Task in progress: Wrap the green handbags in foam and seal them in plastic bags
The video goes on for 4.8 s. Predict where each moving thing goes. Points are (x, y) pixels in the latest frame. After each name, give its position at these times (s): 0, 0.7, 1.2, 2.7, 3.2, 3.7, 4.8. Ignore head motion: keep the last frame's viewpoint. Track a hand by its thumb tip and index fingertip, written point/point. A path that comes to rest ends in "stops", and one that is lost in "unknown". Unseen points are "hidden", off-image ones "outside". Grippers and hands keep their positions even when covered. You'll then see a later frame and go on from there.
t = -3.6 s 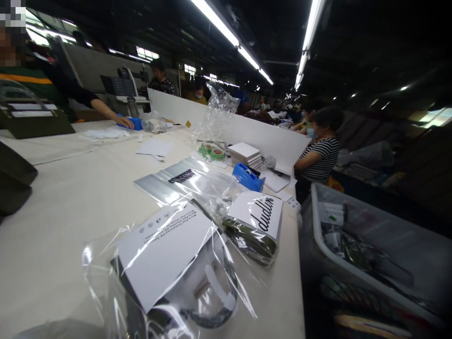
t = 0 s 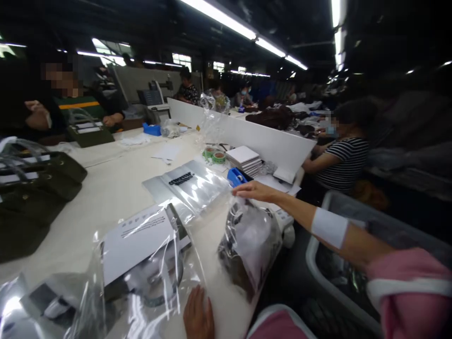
bagged green handbag with dudlin card: (249, 241) (229, 223) (230, 219) stops
white barcode label strip: (284, 222) (284, 222) (285, 215) (283, 207) stops
small barcode sticker: hidden hidden hidden hidden hidden (290, 210) (277, 191)
right hand: (240, 198)/(236, 195) (261, 202)/(257, 198) (295, 209)/(293, 213) (286, 212)/(284, 216) (287, 213)/(285, 216) (288, 211)/(285, 210) (279, 201)/(277, 192)

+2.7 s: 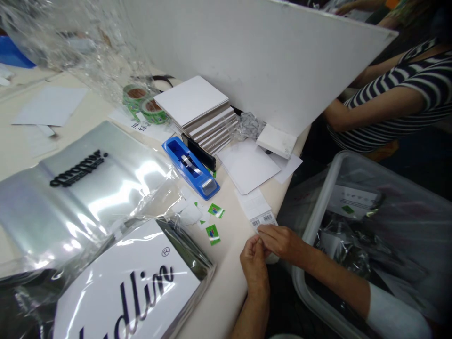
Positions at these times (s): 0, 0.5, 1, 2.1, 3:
white barcode label strip: (261, 218) (261, 218) (260, 218) (256, 229) (256, 229)
small barcode sticker: hidden hidden (272, 233) (235, 258) outside
left hand: (263, 238)/(263, 235) (263, 239)/(264, 234) (262, 239)/(262, 236) (246, 309)/(238, 284) outside
right hand: (264, 240)/(260, 243) (265, 241)/(262, 243) (269, 233)/(264, 232) (238, 288)/(228, 282) outside

